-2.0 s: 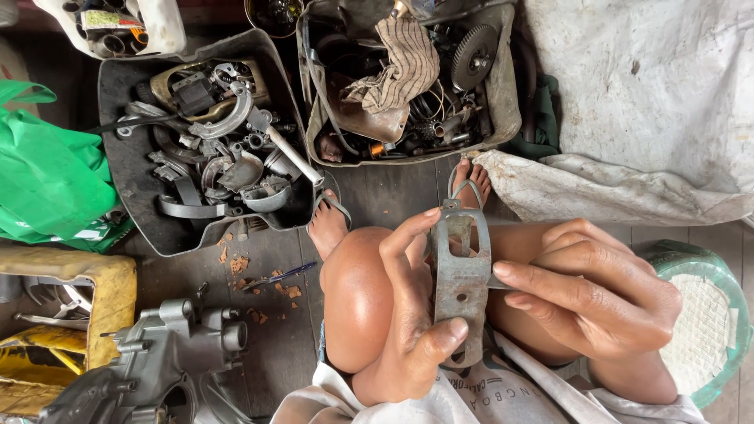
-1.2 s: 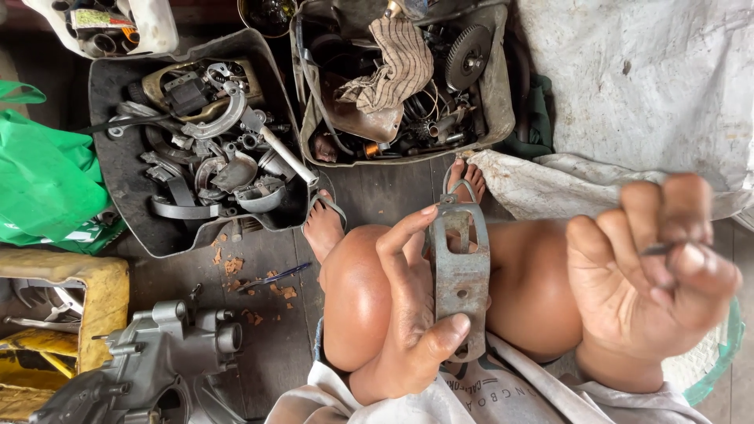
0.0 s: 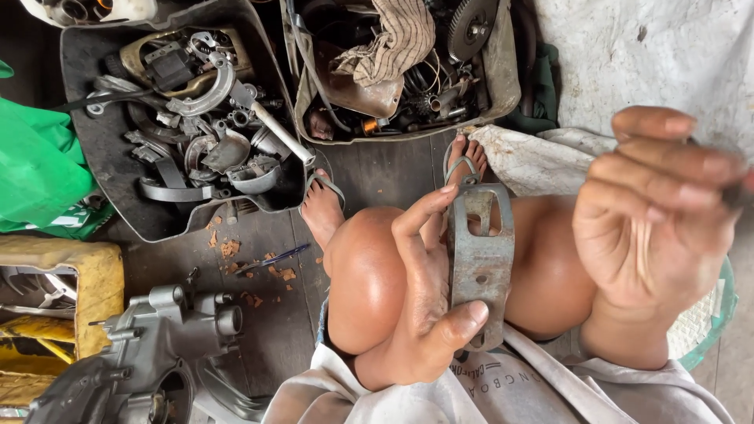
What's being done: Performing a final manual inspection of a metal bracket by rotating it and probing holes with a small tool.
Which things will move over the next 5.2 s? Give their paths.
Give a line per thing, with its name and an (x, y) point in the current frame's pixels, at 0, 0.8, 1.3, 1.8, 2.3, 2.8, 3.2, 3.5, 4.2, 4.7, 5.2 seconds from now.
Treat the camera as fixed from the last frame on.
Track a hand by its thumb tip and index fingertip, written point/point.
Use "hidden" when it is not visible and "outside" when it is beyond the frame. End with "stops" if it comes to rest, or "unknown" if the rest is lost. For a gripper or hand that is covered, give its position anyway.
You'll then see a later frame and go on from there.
curved slotted metal bracket: (482, 265) (485, 262) (487, 257) (488, 258) (486, 254) (486, 250) (488, 253) (492, 259) (488, 260) (482, 271) (481, 273)
thin flat metal blade tool: (725, 183) (590, 236) (583, 227) (585, 239) (586, 241) (582, 234) (582, 232) (586, 241) (579, 248) (602, 242) (598, 251)
left hand: (487, 311)/(453, 188) (489, 305)/(454, 190) (497, 340)/(465, 183) (516, 326)/(466, 185) (517, 321)/(463, 179) (517, 314)/(462, 177) (515, 314)/(466, 177) (516, 319)/(472, 186) (509, 317)/(466, 184) (507, 336)/(458, 197) (513, 331)/(452, 198)
right hand: (744, 183)/(680, 132) (556, 244)/(587, 221) (538, 233)/(577, 211) (537, 237)/(573, 226) (538, 242)/(571, 236) (532, 231)/(568, 221) (536, 228)/(572, 216) (539, 238)/(578, 228) (532, 246)/(566, 239) (565, 247)/(601, 229) (563, 255)/(603, 237)

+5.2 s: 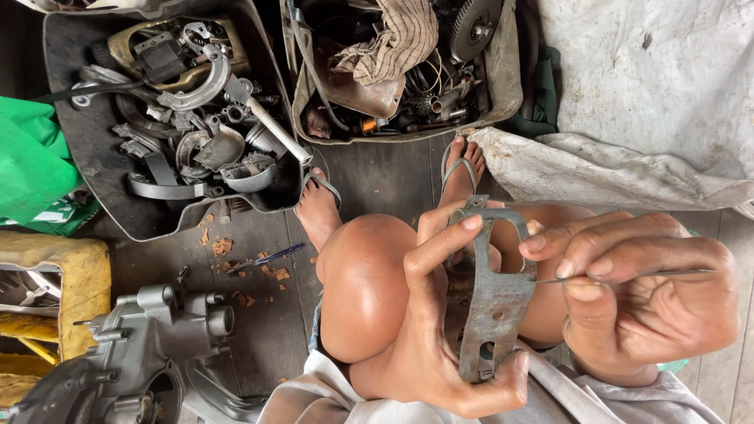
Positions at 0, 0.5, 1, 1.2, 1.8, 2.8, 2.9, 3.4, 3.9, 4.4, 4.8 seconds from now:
curved slotted metal bracket: (500, 297) (500, 295) (500, 286) (500, 282) (496, 280) (496, 274) (497, 274) (494, 273) (497, 272) (497, 272) (493, 278)
thin flat metal blade tool: (619, 277) (617, 290) (610, 298) (612, 294) (602, 297) (601, 289) (602, 289) (594, 285) (597, 282) (591, 270) (584, 286)
left hand: (530, 356)/(473, 219) (528, 358)/(476, 216) (526, 344)/(473, 213) (524, 340)/(474, 210) (522, 333)/(471, 207) (520, 331)/(474, 203) (523, 331)/(475, 202) (521, 332)/(467, 206) (519, 329)/(470, 203) (522, 330)/(471, 203) (520, 333)/(467, 212)
right hand: (582, 279)/(623, 262) (587, 293)/(627, 271) (571, 303)/(582, 300) (567, 294)/(584, 289) (551, 293)/(571, 290) (556, 273)/(576, 277) (556, 279)/(575, 279) (551, 272)/(573, 275) (559, 262)/(602, 263) (545, 260)/(572, 259) (538, 277)/(567, 273)

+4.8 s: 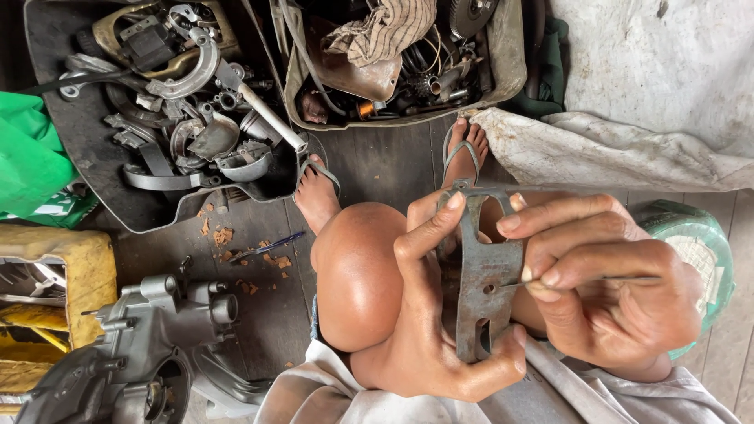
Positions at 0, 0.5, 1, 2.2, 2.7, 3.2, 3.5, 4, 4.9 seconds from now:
curved slotted metal bracket: (487, 274) (491, 275) (496, 280) (497, 269) (499, 274) (507, 294) (503, 288) (499, 284) (498, 293)
thin flat metal blade tool: (584, 280) (586, 285) (603, 307) (601, 300) (587, 306) (634, 293) (618, 302) (617, 285) (604, 264)
left hand: (516, 330)/(458, 205) (517, 331)/(461, 203) (523, 339)/(467, 208) (519, 321)/(468, 194) (519, 329)/(476, 199) (514, 396)/(480, 213) (508, 317)/(461, 231) (537, 341)/(423, 189) (513, 358)/(423, 240)
right hand: (536, 271)/(566, 267) (544, 278)/(568, 276) (560, 315)/(592, 302) (551, 288)/(579, 290) (538, 291)/(568, 303) (587, 289)/(617, 286) (572, 311)/(591, 308) (571, 281)/(594, 282) (556, 269)/(592, 247)

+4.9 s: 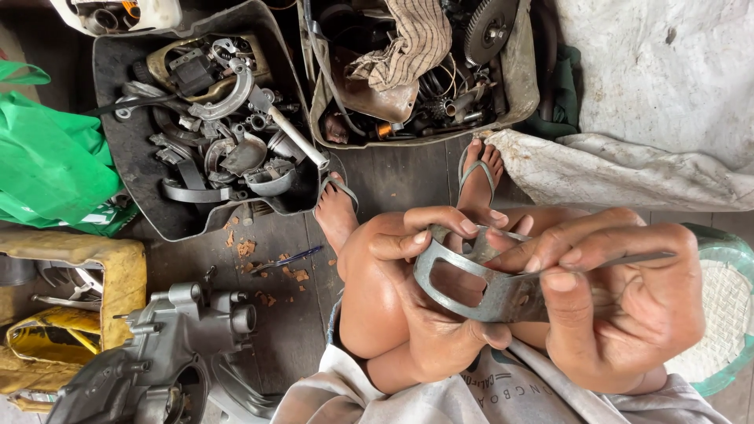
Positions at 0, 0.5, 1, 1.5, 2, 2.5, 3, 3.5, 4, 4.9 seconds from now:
curved slotted metal bracket: (492, 286) (487, 283) (476, 272) (467, 272) (477, 275) (481, 280) (471, 277) (470, 272) (474, 259) (466, 238)
thin flat metal blade tool: (596, 265) (581, 266) (507, 284) (494, 292) (572, 267) (650, 212) (669, 211) (692, 205) (522, 258) hidden
left hand: (505, 346)/(426, 239) (508, 338)/(413, 245) (503, 319)/(411, 237) (497, 319)/(406, 236) (492, 314)/(407, 232) (486, 316)/(397, 235) (464, 296)/(393, 219) (458, 299)/(393, 218) (468, 290)/(411, 209) (488, 270)/(419, 214)
right hand: (552, 270)/(584, 250) (534, 264)/(575, 250) (514, 276)/(546, 269) (497, 276)/(534, 274) (524, 264)/(568, 254) (633, 226)/(693, 200) (630, 208)/(673, 201) (678, 196)/(699, 205) (521, 265)/(537, 252) (495, 256)/(494, 259)

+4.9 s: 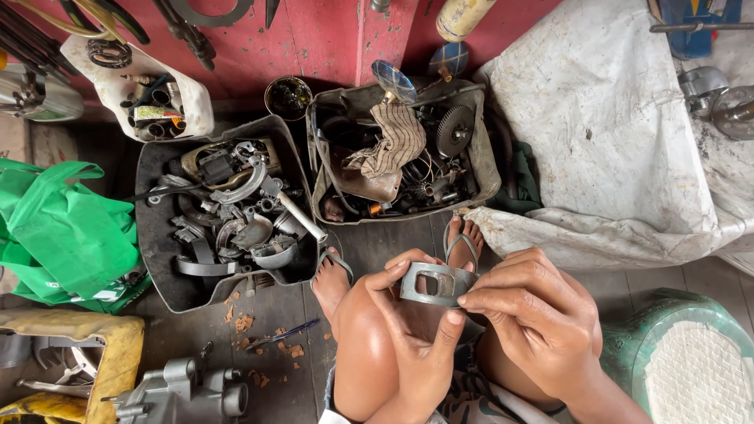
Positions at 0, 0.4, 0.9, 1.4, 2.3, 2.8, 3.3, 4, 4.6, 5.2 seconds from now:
curved slotted metal bracket: (443, 286) (442, 290) (443, 290) (442, 296) (435, 282) (444, 292) (454, 299) (454, 306) (451, 308) (449, 312)
thin flat metal blade tool: hidden hidden hidden hidden hidden (467, 295) (472, 308) (483, 317) (481, 326) (479, 320)
left hand: (463, 313)/(404, 269) (467, 314)/(404, 272) (464, 313)/(398, 269) (456, 316)/(402, 271) (456, 306)/(401, 259) (461, 310)/(398, 267) (457, 320)/(412, 267) (460, 336)/(420, 271) (461, 342)/(417, 275) (458, 346)/(416, 280)
right hand: (469, 302)/(467, 303) (466, 307)/(475, 304) (467, 311)/(470, 301) (468, 315)/(460, 312) (467, 301)/(464, 289) (470, 305)/(473, 288) (482, 316)/(488, 302) (491, 326)/(498, 321) (488, 337)/(501, 328) (486, 338)/(496, 326)

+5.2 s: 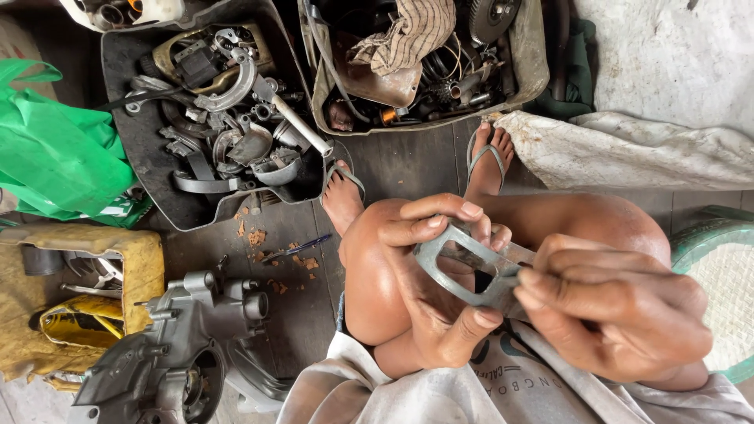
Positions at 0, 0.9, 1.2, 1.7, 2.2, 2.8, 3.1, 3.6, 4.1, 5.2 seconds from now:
curved slotted metal bracket: (481, 270) (469, 275) (466, 274) (465, 277) (467, 277) (468, 272) (464, 272) (459, 258) (454, 257) (457, 262)
thin flat metal blade tool: (514, 271) (497, 282) (486, 301) (503, 288) (497, 290) (502, 272) (493, 282) (496, 256) (494, 254) (480, 279)
left hand: (490, 314)/(439, 225) (481, 312)/(420, 234) (480, 310)/(420, 234) (489, 313)/(425, 241) (486, 313)/(426, 239) (485, 302)/(425, 229) (481, 304)/(419, 232) (480, 291)/(420, 221) (477, 291)/(415, 222) (477, 292)/(411, 215)
right hand: (520, 291)/(535, 282) (500, 304)/(514, 301) (493, 316)/(508, 312) (512, 312)/(519, 306) (510, 312)/(512, 306) (511, 287)/(524, 280) (501, 300)/(512, 295) (504, 264)/(516, 267) (501, 263)/(511, 265) (493, 293)/(498, 293)

